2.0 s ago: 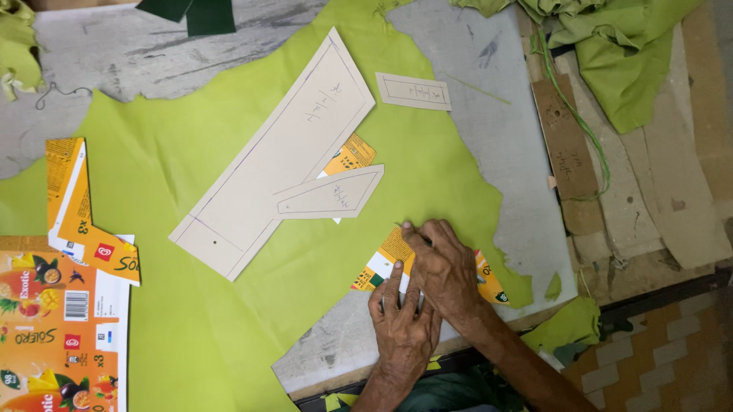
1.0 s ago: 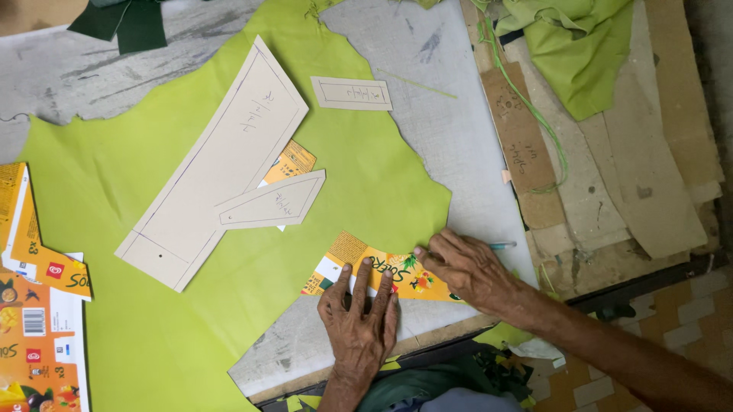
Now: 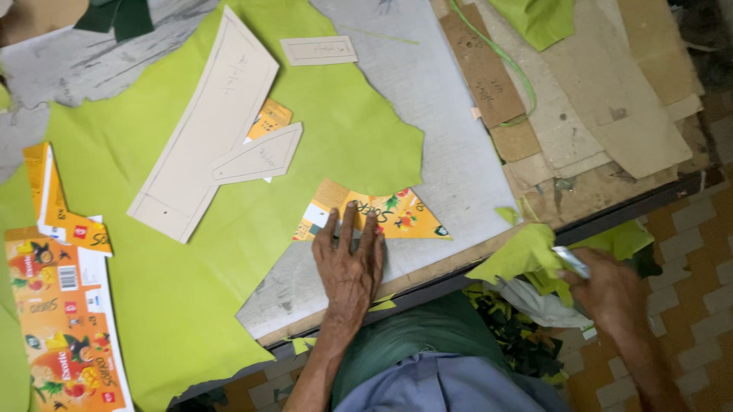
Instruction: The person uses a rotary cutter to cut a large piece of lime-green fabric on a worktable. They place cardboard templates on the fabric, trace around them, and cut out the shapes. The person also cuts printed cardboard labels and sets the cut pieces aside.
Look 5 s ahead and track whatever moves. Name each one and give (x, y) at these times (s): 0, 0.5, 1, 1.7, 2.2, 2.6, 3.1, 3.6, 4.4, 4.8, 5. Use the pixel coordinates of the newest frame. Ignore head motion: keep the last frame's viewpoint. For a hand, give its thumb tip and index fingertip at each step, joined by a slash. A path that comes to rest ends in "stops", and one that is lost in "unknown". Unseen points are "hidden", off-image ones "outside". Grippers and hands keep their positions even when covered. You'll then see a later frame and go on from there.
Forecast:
blue craft knife: (572, 262) (368, 319) (298, 234) (277, 267) (297, 258) (312, 251) (342, 248) (478, 246) (503, 210) (479, 219) (457, 180)
curved template with orange printed side: (372, 215) (372, 215) (372, 215) (372, 215) (372, 215) (372, 215) (372, 215) (382, 223) (365, 203) (376, 122) (376, 122)
curved lime-green cut piece: hidden hidden hidden hidden hidden hidden hidden hidden (378, 187) (391, 215) (390, 180)
left hand: (377, 238)/(370, 216) (356, 210)/(362, 209) (348, 210)/(369, 220) (362, 222)/(367, 224) (362, 221)/(362, 217) (366, 218)/(369, 213) (354, 212)/(363, 216) (348, 208)/(367, 219) (333, 212)/(351, 195) (357, 229)/(379, 214) (334, 169)/(339, 148)
right hand: (562, 270)/(572, 251) (361, 300)/(371, 272) (295, 220)/(313, 193) (277, 250)/(300, 226) (270, 290)/(284, 256) (335, 273)/(290, 239) (329, 266)/(295, 238) (478, 256)/(439, 230) (486, 219)/(467, 189) (463, 233)/(439, 210) (463, 181)/(464, 188)

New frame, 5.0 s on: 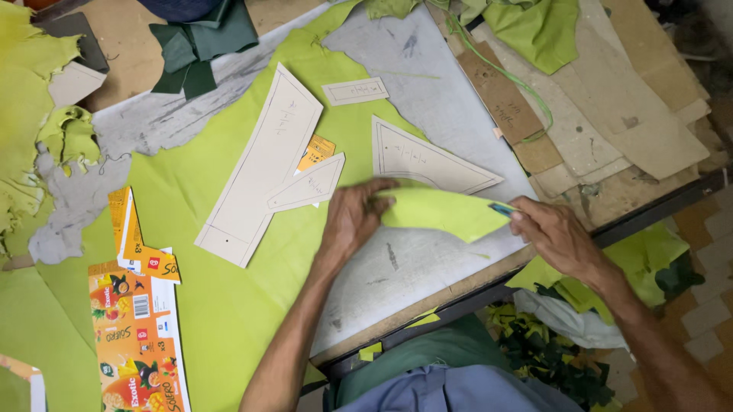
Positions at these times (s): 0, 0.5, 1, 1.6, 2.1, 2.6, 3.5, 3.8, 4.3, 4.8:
blue craft knife: (506, 212) (507, 167) (639, 160) (449, 161) (454, 166) (365, 56) (265, 64) outside (505, 174) (459, 171)
curved template with orange printed side: (426, 160) (451, 141) (522, 57) (547, 33) stops
curved lime-green cut piece: (441, 213) (442, 167) (563, 100) (583, 78) stops
long beige template: (260, 166) (260, 166) (260, 166) (260, 166) (260, 166) (260, 166) (217, 152) (193, 39) (411, 110) (364, 123)
small rectangular beige template: (355, 92) (355, 92) (355, 92) (355, 92) (355, 92) (352, 79) (462, 40) stops
tapered beige template: (309, 184) (309, 184) (309, 184) (309, 184) (309, 184) (313, 165) (236, 222) (232, 193) stops
small orange printed card: (317, 152) (317, 152) (317, 152) (317, 152) (317, 152) (309, 137) (257, 142) (241, 143) (229, 145) (229, 145)
large lime-green sheet: (246, 235) (246, 235) (246, 235) (256, 239) (261, 230) (271, 196) stops
left hand: (388, 204)/(391, 185) (409, 150)/(374, 111) (335, 267)/(316, 256) (254, 352)/(243, 332) (245, 339)/(239, 318) (334, 163)/(286, 128) (260, 152)/(223, 131) (252, 150)/(205, 134) (270, 136)/(248, 115) (314, 117)/(321, 79)
right hand: (513, 212)/(514, 219) (486, 184)/(505, 164) (616, 149)/(622, 144) (423, 175)/(440, 147) (432, 179)/(449, 174) (366, 90)/(368, 50) (239, 70)/(250, 66) outside (477, 171)/(476, 144) (435, 181)/(442, 166)

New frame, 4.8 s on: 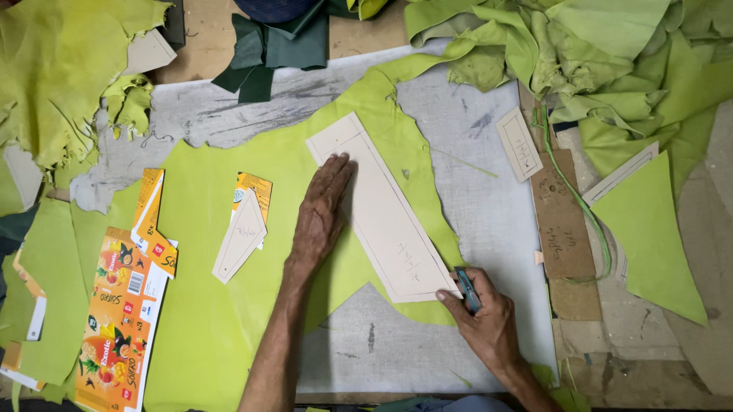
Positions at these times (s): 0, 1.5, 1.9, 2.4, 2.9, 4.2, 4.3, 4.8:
blue craft knife: (467, 291) (475, 303) (476, 299) (476, 301) stops
left hand: (334, 196)/(350, 164) (327, 170)/(335, 146) (327, 173)/(342, 150) (394, 235)/(356, 157) (331, 175)/(339, 161) (331, 183)/(348, 157) (332, 183)/(347, 158) (330, 177)/(343, 155)
right hand: (438, 294)/(451, 277) (455, 307)/(455, 288) (455, 303)/(457, 284) (458, 302)/(459, 292) (458, 304)/(457, 292) (461, 310)/(461, 292) (462, 312)/(463, 290) (455, 312)/(457, 286)

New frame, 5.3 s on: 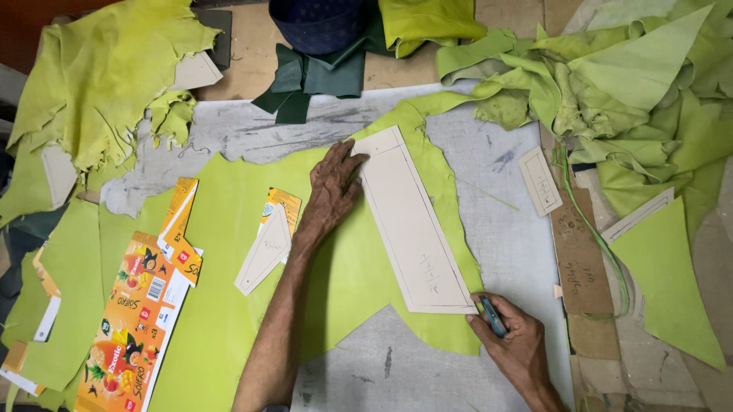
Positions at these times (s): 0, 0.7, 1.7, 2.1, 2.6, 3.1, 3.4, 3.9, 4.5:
blue craft knife: (493, 317) (500, 315) (538, 325) (539, 322) (544, 213) (551, 176) (539, 301) (505, 331) (521, 299)
long beige template: (410, 224) (414, 214) (395, 206) (395, 206) (395, 206) (395, 206) (395, 206) (395, 206) (412, 208)
small rectangular beige template: (539, 181) (539, 181) (539, 181) (539, 181) (526, 180) (522, 166) (486, 323) (440, 320) (452, 312)
tapered beige template: (266, 248) (266, 248) (266, 248) (268, 233) (238, 248) stops
left hand: (358, 183)/(363, 156) (363, 182)/(370, 158) (314, 234)/(312, 214) (270, 258)/(237, 237) (227, 268)/(200, 258) (292, 267)/(277, 257) (375, 323)/(377, 315) (408, 314)/(393, 303) (347, 190)/(352, 162)
right hand: (471, 319)/(476, 298) (477, 318)/(479, 302) (513, 321)/(518, 303) (512, 322)/(518, 301) (523, 217)/(547, 196) (525, 188)/(545, 178) (511, 304)/(511, 300) (480, 328)/(484, 312) (496, 293)/(502, 275)

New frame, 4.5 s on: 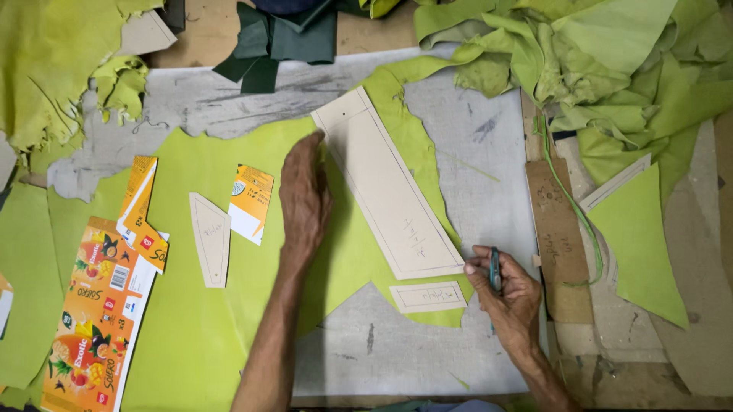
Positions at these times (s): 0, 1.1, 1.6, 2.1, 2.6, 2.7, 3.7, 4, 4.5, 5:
blue craft knife: (495, 275) (478, 267) (482, 266) (481, 263) (480, 225) (484, 180) outside (323, 38) (323, 45) (378, 24)
long beige template: (385, 187) (384, 173) (387, 172) (387, 171) (375, 164) (354, 157) stops
narrow lime-green offcut strip: (424, 66) (424, 66) (424, 66) (424, 66) (424, 66) (424, 66) outside outside stops
left hand: (315, 170)/(318, 139) (321, 126)/(318, 105) (323, 129)/(324, 106) (324, 128)/(332, 107) (351, 135)/(321, 106) (356, 138)/(327, 99) (337, 109)/(323, 87) (334, 109)/(320, 84) (337, 109)/(326, 91) (337, 110)/(326, 86)
right hand: (471, 270)/(477, 252) (460, 263)/(460, 247) (462, 267)/(461, 252) (462, 265)/(461, 250) (461, 230)/(455, 211) (464, 185)/(459, 166) outside (307, 66)/(284, 62) (307, 73)/(286, 71) (367, 48)/(340, 45)

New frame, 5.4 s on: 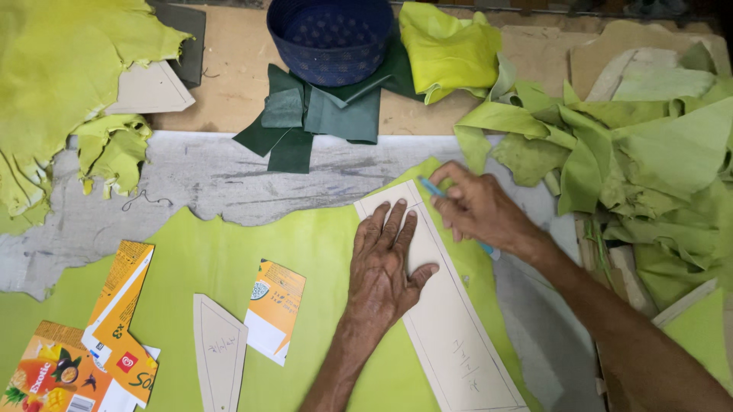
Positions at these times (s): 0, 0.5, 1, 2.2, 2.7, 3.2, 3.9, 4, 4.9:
blue craft knife: (456, 215) (446, 224) (477, 301) hidden outside outside (372, 228) (364, 223) hidden
small rectangular beige template: outside outside outside outside outside (570, 379) stops
left hand: (435, 271)/(408, 217) (444, 285)/(407, 218) (442, 304)/(411, 229) (485, 382)/(433, 292) (480, 383)/(432, 296) (418, 285)/(414, 261) (381, 204)/(407, 203) (371, 207)/(407, 203) (381, 204)/(399, 202)
right hand: (441, 199)/(440, 183) (423, 203)/(425, 195) (460, 295)/(459, 280) outside/(533, 411) outside outside/(640, 400) (371, 229)/(359, 207) (356, 219)/(352, 193) (396, 328)/(386, 285)

